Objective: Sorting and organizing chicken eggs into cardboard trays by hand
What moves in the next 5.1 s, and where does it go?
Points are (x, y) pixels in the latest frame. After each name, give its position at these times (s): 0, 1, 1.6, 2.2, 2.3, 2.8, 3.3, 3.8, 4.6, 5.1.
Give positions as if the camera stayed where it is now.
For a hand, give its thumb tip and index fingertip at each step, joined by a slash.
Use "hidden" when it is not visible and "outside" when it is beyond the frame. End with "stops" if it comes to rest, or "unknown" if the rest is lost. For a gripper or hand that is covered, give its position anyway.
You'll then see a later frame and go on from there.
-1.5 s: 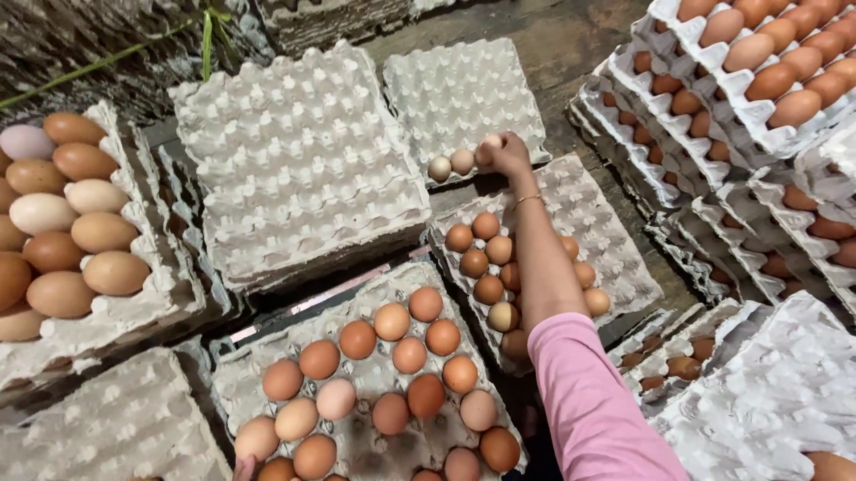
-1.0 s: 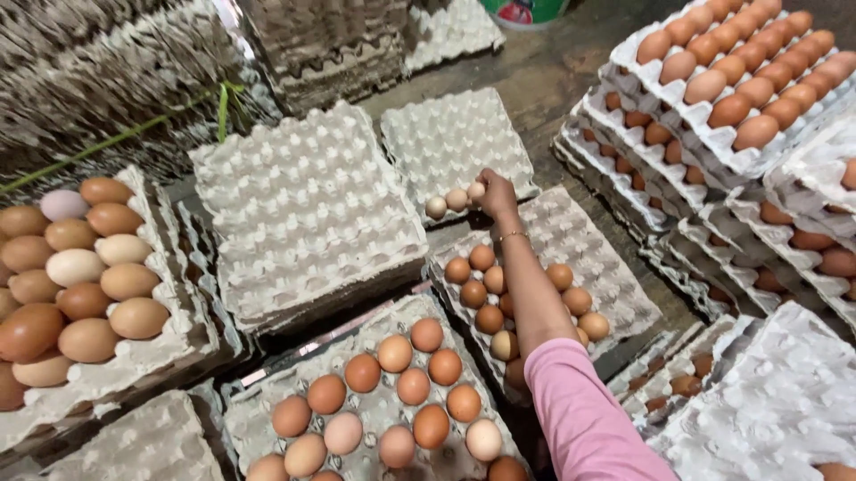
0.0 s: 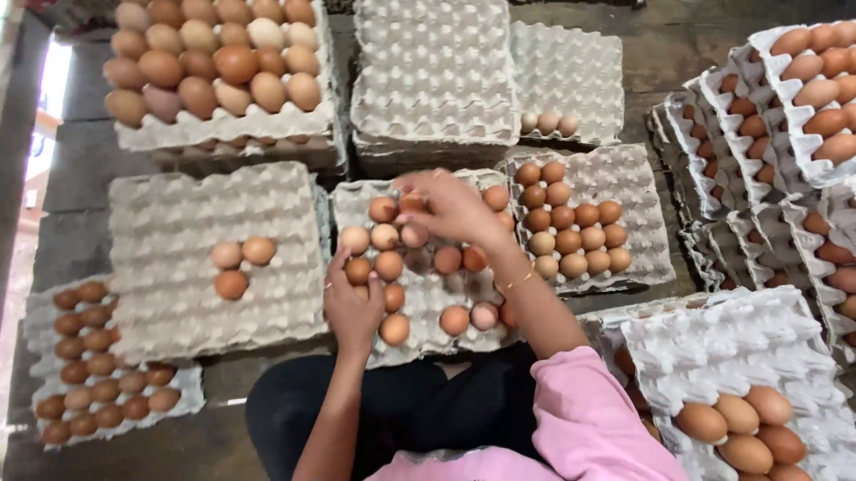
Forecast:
pale peach egg: (354, 240) (442, 259) (740, 363) (751, 343) (750, 344) (758, 349) stops
light brown egg: (389, 265) (389, 265) (389, 265) (389, 265) (389, 265) (389, 265) (389, 265) (392, 254) (520, 297) (730, 420)
left hand: (374, 278)/(347, 251) (364, 278)/(335, 259) (363, 271)/(352, 257) (367, 267)/(356, 256) (370, 268)/(358, 253) (375, 272)/(362, 249) (373, 268)/(357, 245) (373, 263)/(357, 247) (374, 259)/(356, 243) (366, 259)/(356, 244)
right hand: (409, 220)/(394, 186) (460, 257)/(445, 245) (715, 370)/(758, 363) (728, 344)/(762, 346) (734, 340)/(764, 340) (479, 271)/(483, 244) (450, 268)/(446, 242) (387, 267)/(401, 242) (516, 302)/(525, 275) (699, 427)/(749, 414)

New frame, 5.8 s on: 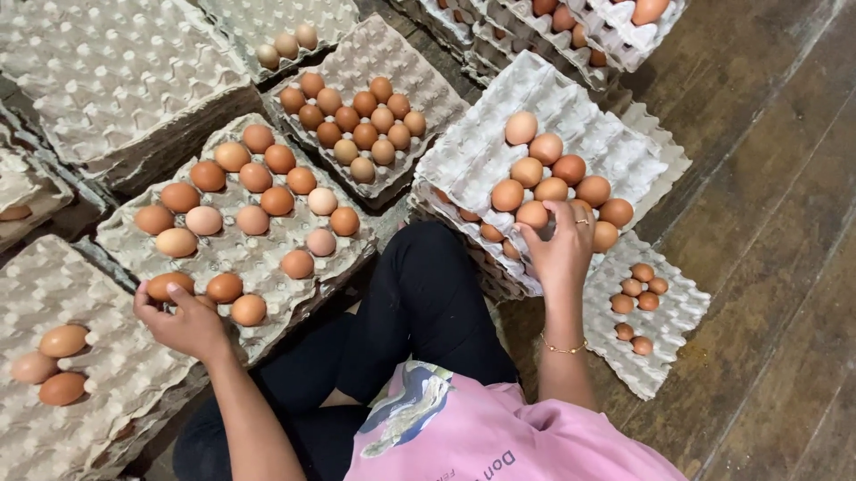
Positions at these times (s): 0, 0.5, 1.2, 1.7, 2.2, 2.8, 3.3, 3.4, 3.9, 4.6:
brown egg: (225, 287) (225, 287) (227, 279) (208, 276) (308, 244) (514, 201) (553, 232) (555, 231) (565, 231) (572, 235)
light brown egg: hidden hidden (194, 306) (185, 312) (262, 270) (351, 238) (468, 220) (478, 215) (499, 133) (509, 154)
left hand: (172, 288)/(148, 282) (189, 288)/(156, 278) (225, 302)/(180, 298) (217, 310)/(182, 314) (255, 290)/(260, 252) (343, 263)/(339, 221) (460, 243)/(453, 198) (472, 237)/(463, 193) (504, 160)/(491, 116) (506, 173)/(507, 141)
right hand: (519, 226)/(544, 206) (375, 258)/(376, 226) (238, 291)/(228, 265) (222, 276)/(202, 256) (325, 255)/(305, 219) (492, 222)/(521, 185) (530, 245)/(559, 223) (532, 243)/(560, 222) (550, 246)/(577, 221) (548, 250)/(581, 225)

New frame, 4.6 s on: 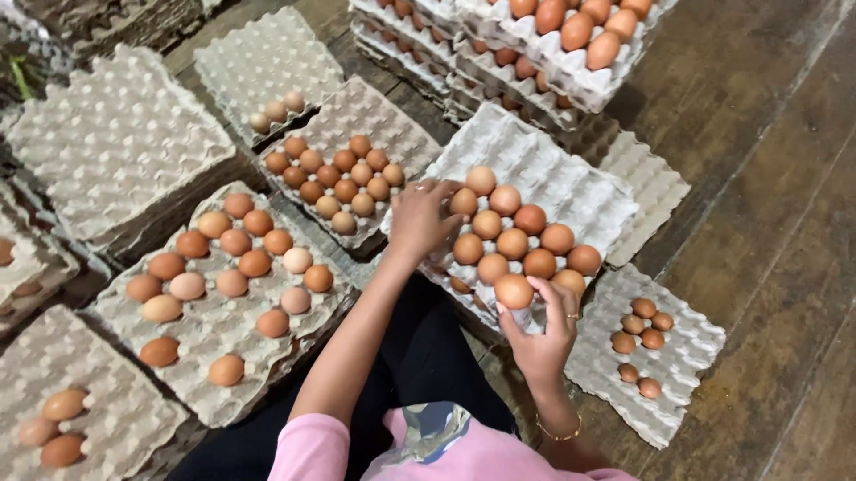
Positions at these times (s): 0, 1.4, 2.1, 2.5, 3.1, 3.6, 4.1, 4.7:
reddish brown egg: (159, 351) (159, 351) (159, 351) (163, 337) (171, 373) (191, 367) (187, 374) (184, 374)
brown egg: (514, 290) (86, 415) (72, 423) stops
light brown egg: (463, 202) hidden (441, 195) stops
light brown egg: (226, 370) (226, 370) (226, 370) (225, 358) (246, 333) (248, 326) (387, 223) (431, 217)
left hand: (461, 221)/(460, 190) (133, 479)/outside (136, 409)/(107, 407) (182, 339)/(156, 329) (176, 384)/(164, 343) (160, 351)/(181, 353) (187, 356)/(192, 354) (185, 352)/(188, 356)
right hand: (498, 303)/(527, 276) (106, 427)/(86, 401) (197, 365)/(201, 335) (232, 377)/(225, 342) (238, 335)/(234, 320) (250, 289)/(234, 312) (371, 241)/(386, 204) (419, 238)/(424, 207)

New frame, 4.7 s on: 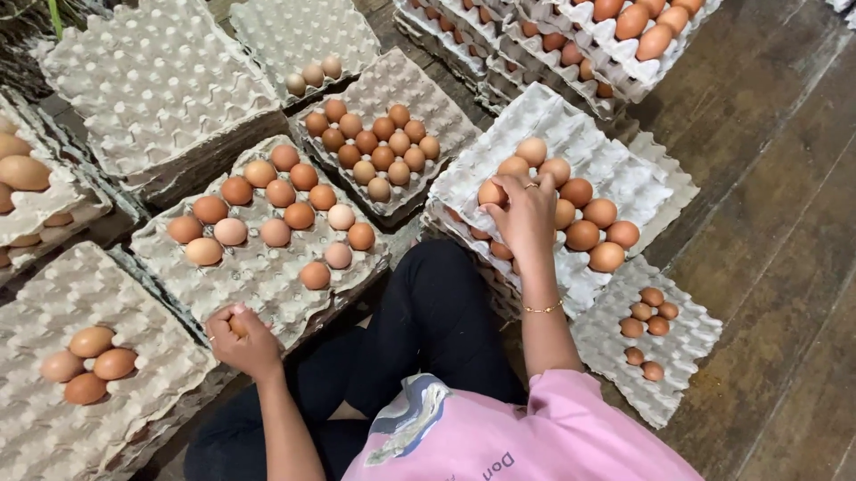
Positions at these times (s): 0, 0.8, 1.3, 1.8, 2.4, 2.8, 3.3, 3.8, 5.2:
reddish brown egg: (237, 325) (382, 257) (475, 164) (470, 172) stops
pinkish brown egg: (314, 275) (314, 275) (314, 275) (315, 274) (286, 296) (264, 306) (262, 303) (291, 291) (344, 270)
orange-brown egg: (361, 237) (361, 237) (361, 237) (361, 237) (361, 237) (354, 239) (358, 242) (333, 270) (602, 168)
left hand: (238, 303)/(240, 308) (314, 305)/(333, 237) (338, 289)/(304, 266) (333, 281)/(304, 264) (300, 307)/(279, 276) (246, 319)/(259, 282) (241, 317)/(252, 280) (267, 304)/(285, 274) (325, 280)/(347, 257)
right hand: (480, 214)/(491, 184) (371, 259)/(369, 241) (457, 184)/(477, 150) (456, 187)/(477, 155) (355, 259)/(345, 232) (350, 230)/(354, 208) (351, 249)/(366, 227) (344, 261)/(315, 239) (595, 180)/(610, 158)

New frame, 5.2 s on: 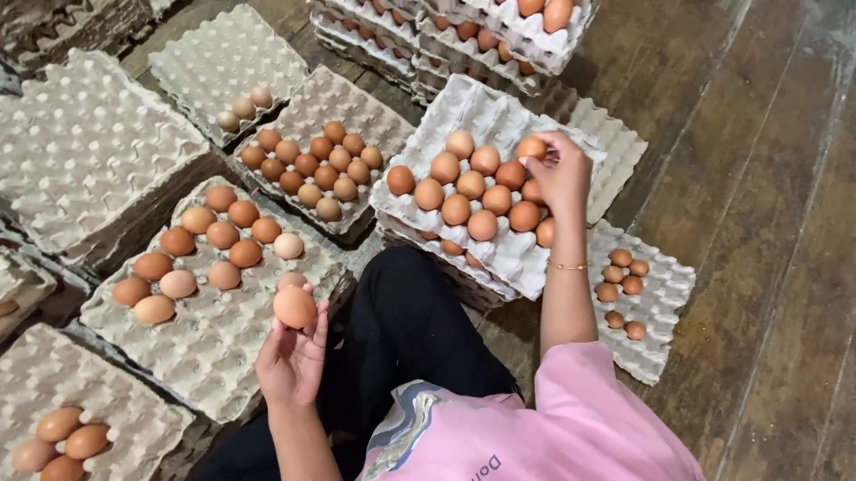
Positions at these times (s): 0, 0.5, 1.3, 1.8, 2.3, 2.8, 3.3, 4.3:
pinkish brown egg: (294, 307) (311, 292) (380, 218) (419, 149) (411, 148) (417, 152) stops
reddish brown egg: (245, 253) (245, 253) (245, 253) (245, 253) (245, 253) (253, 259) (252, 260) (407, 118)
left hand: (276, 322)/(296, 293) (292, 307)/(306, 278) (339, 307)/(290, 283) (282, 319)/(242, 317) (281, 319)/(240, 316) (265, 324)/(244, 315) (261, 327)/(245, 317) (257, 327)/(244, 315)
right hand: (528, 163)/(537, 138) (525, 163)/(530, 144) (382, 232)/(388, 197) (421, 162)/(421, 136) (415, 159)/(408, 126) (269, 276)/(239, 254) (254, 256)/(251, 239) (405, 133)/(396, 105)

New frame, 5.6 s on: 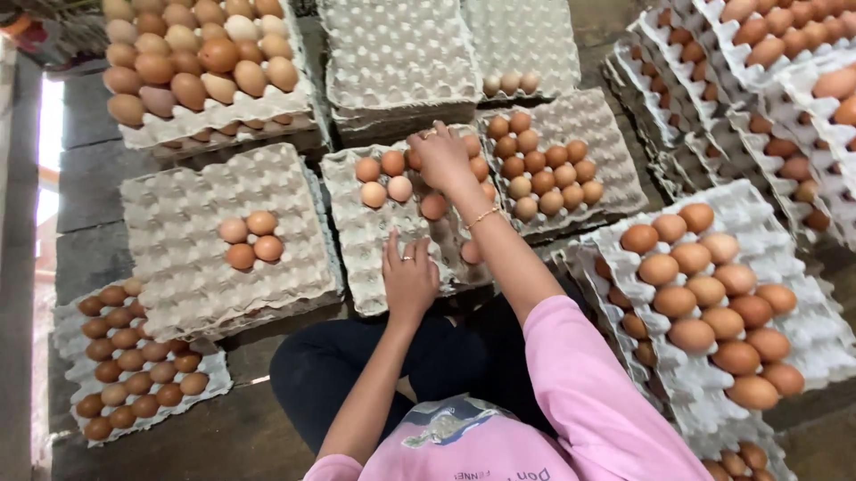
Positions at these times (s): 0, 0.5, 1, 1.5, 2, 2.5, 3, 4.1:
reddish brown egg: (416, 158) (425, 180) (480, 251) (657, 334) (732, 360) (721, 361) (710, 362) (710, 362)
pinkish egg: (433, 206) (433, 206) (433, 206) (433, 206) (433, 206) (433, 206) (430, 204) (433, 230)
right hand: (425, 172)/(419, 144) (422, 199)/(427, 164) (505, 236)/(461, 223) (614, 334)/(651, 307) (686, 349)/(734, 355) (663, 314)/(704, 306) (415, 179)/(421, 167) (436, 253)/(434, 203)

